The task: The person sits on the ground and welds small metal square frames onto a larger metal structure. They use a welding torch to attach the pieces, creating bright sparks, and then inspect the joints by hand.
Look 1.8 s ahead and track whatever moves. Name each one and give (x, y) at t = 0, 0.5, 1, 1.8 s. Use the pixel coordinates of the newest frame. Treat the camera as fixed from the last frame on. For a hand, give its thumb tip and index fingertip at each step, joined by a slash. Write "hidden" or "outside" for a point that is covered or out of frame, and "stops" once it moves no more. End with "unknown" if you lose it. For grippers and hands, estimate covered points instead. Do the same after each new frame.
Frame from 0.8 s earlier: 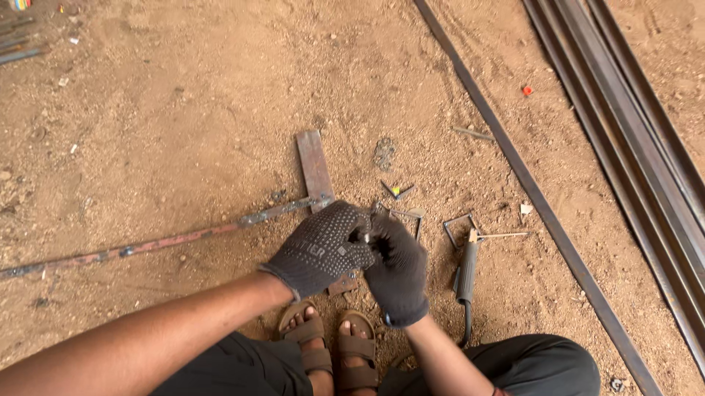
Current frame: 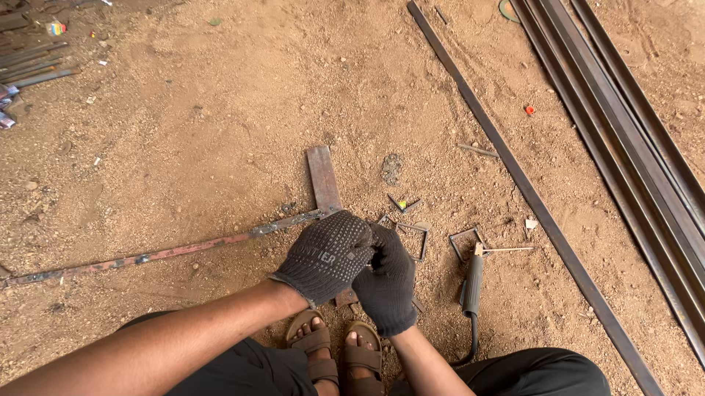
small welded L-shaped metal frame piece: (353, 237) (344, 232) (369, 246) (376, 251)
left hand: (369, 251)/(362, 243) (333, 188)/(319, 195) (347, 195)/(343, 201) (361, 206)/(357, 205)
right hand: (347, 254)/(360, 228) (425, 233)/(432, 215) (413, 226)/(414, 222) (425, 234)/(420, 229)

